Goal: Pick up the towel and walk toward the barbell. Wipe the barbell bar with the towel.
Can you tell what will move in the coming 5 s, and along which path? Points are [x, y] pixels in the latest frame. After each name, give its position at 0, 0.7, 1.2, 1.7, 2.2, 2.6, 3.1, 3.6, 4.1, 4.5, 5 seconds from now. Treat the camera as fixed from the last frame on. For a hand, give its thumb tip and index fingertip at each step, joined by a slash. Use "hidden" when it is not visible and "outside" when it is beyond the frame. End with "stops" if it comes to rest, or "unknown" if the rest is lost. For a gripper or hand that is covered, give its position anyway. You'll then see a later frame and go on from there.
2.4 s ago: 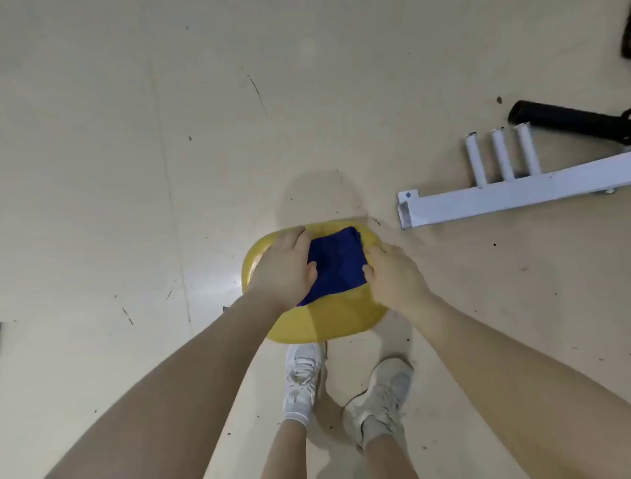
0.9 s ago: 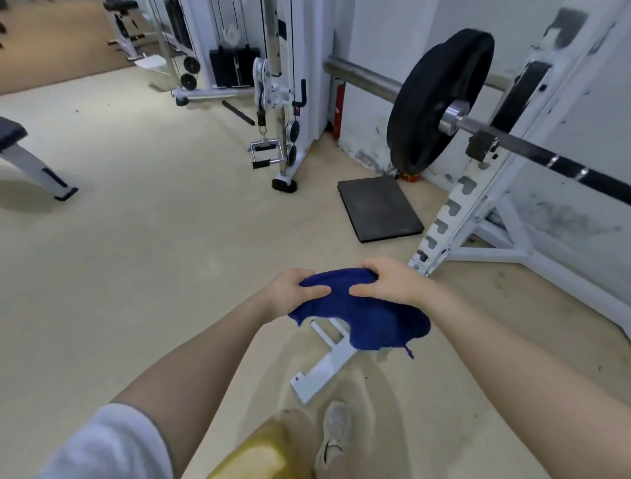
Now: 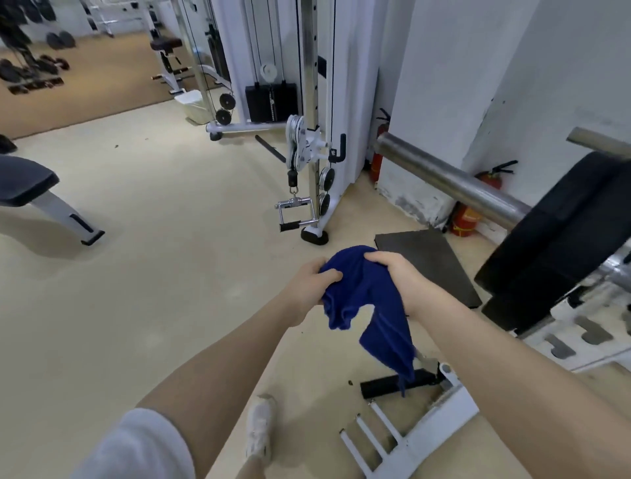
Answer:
blue towel: [373, 294] [410, 140] [373, 155] [364, 156] [389, 147] [365, 166] [389, 175] [440, 193] [467, 227] [460, 201] [424, 188]
left hand: [339, 274]/[343, 271] [365, 133]/[380, 123] [380, 137]/[392, 137] [377, 149]/[392, 144] [389, 141]/[395, 145] [390, 141]/[400, 141] [394, 142]/[418, 138] [422, 177]/[438, 162] [415, 185]/[426, 167] [416, 181]/[429, 164] [406, 142]/[424, 131]
right hand: [362, 259]/[353, 270] [438, 104]/[437, 98] [380, 122]/[387, 131] [391, 128]/[394, 141] [389, 142]/[398, 147] [394, 132]/[397, 140] [413, 154]/[416, 155] [451, 199]/[461, 177] [506, 212]/[513, 199] [486, 178]/[486, 194] [458, 161]/[454, 180]

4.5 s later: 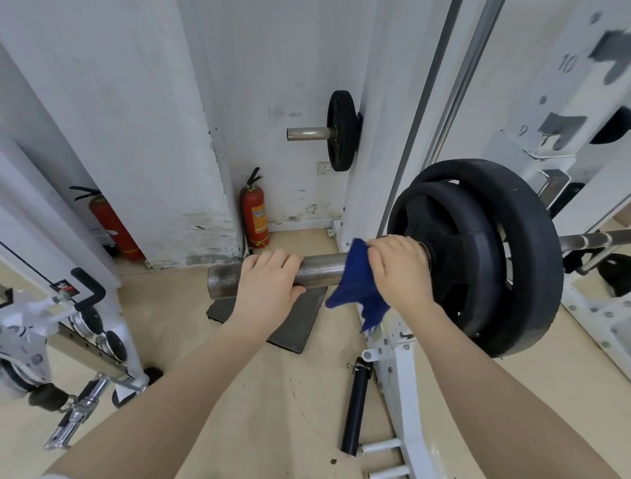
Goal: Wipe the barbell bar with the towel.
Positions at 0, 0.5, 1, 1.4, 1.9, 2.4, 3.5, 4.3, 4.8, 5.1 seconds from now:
blue towel: [360, 282] [311, 293] [231, 306] [202, 299] [248, 351] [253, 297] [249, 285] [307, 264] [356, 249] [395, 261]
left hand: [297, 293]/[294, 267] [253, 265]/[258, 237] [205, 260]/[221, 261] [173, 251]/[189, 250] [201, 259]/[219, 255] [221, 276]/[235, 255] [221, 275]/[228, 264] [222, 277]/[229, 266] [240, 264]/[252, 234] [297, 268]/[301, 241]
right hand: [370, 250]/[366, 256] [323, 246]/[329, 262] [234, 247]/[242, 269] [212, 253]/[222, 266] [279, 321]/[278, 327] [271, 279]/[267, 264] [251, 278]/[270, 265] [286, 262]/[297, 251] [338, 246]/[340, 250] [351, 244]/[345, 249]

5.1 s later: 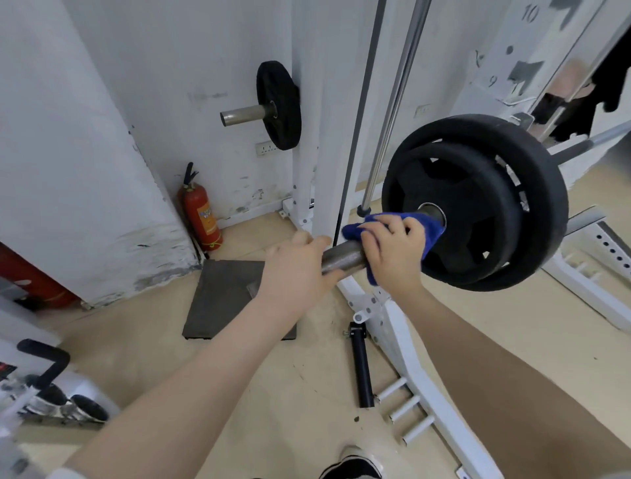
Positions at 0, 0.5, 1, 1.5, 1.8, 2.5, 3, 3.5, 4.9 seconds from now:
blue towel: [419, 227] [446, 236] [432, 231] [418, 231] [401, 241] [369, 255] [333, 273] [340, 258] [402, 238]
left hand: [341, 261]/[330, 232] [349, 263]/[334, 243] [348, 266]/[333, 242] [342, 271]/[326, 249] [341, 263]/[322, 251] [261, 310]/[250, 282] [264, 307]/[249, 283] [267, 306]/[240, 261] [313, 265]/[311, 242]
right hand: [376, 222]/[360, 228] [404, 206]/[397, 216] [370, 215]/[366, 231] [344, 231]/[340, 242] [334, 232]/[337, 245] [303, 236]/[307, 254] [259, 260]/[268, 278] [275, 269]/[280, 269] [340, 229]/[341, 235]

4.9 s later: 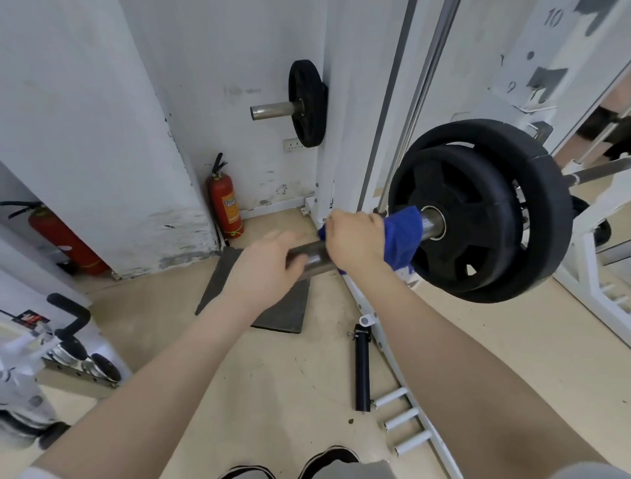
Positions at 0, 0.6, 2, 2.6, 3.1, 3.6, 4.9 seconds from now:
blue towel: [396, 237] [310, 261] [279, 295] [295, 291] [340, 279] [408, 241] [479, 332]
left hand: [302, 252]/[305, 230] [169, 257]/[183, 242] [261, 278]/[264, 252] [263, 275]/[264, 249] [301, 264]/[297, 239] [337, 247]/[342, 217] [465, 240]/[468, 194]
right hand: [336, 222]/[337, 228] [244, 255]/[244, 264] [267, 282]/[283, 279] [335, 272]/[337, 259] [378, 242]/[370, 246] [393, 237]/[424, 226] [481, 314]/[470, 313]

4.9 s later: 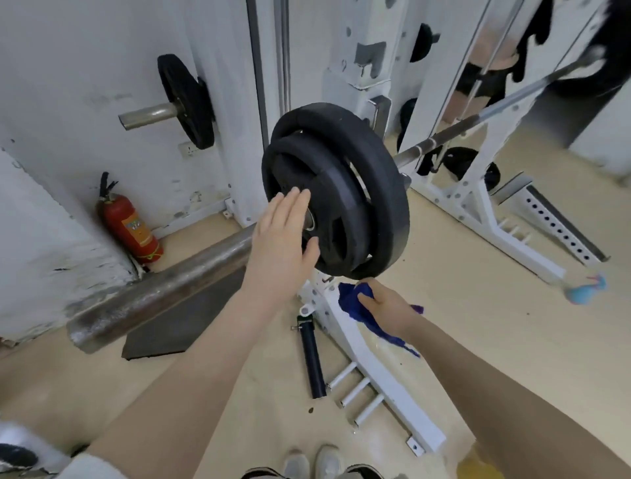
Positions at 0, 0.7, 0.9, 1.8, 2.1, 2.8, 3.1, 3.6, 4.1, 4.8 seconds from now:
blue towel: [363, 310] [420, 158] [398, 176] [402, 181] [399, 179] [404, 155] [383, 154] [417, 167] [442, 156] [479, 115]
left hand: [312, 233]/[304, 186] [393, 147]/[376, 133] [382, 145]/[355, 131] [355, 134]/[347, 128] [360, 140]/[352, 132] [400, 163]/[392, 139] [400, 171]/[390, 150] [409, 168]/[398, 173] [433, 138]/[424, 125] [426, 148]/[418, 141]
right hand: [361, 293]/[354, 294] [428, 151]/[425, 134] [374, 200]/[352, 182] [366, 187]/[344, 170] [373, 192]/[354, 180] [396, 131]/[387, 127] [403, 172]/[389, 155] [420, 162]/[411, 151] [447, 148]/[443, 136] [481, 109]/[474, 102]

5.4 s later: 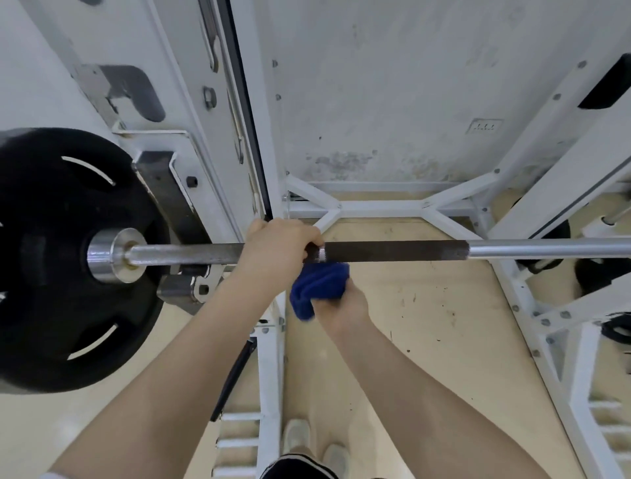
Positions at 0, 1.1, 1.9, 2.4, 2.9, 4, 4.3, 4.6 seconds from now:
blue towel: [318, 285] [319, 271] [471, 270] [508, 266] [497, 286] [544, 254] outside [553, 252]
left hand: [300, 240]/[322, 233] [302, 242]/[309, 235] [375, 283]/[362, 248] [377, 270]/[362, 257] [387, 264]/[369, 229] [456, 243]/[449, 232] [472, 251]/[453, 238] [475, 250]/[455, 236]
right hand: [335, 277]/[324, 269] [313, 257]/[307, 250] [474, 262]/[474, 251] [515, 254]/[514, 248] [518, 267]/[493, 258] [470, 247]/[465, 252] [583, 237]/[578, 241] [505, 260]/[502, 233]

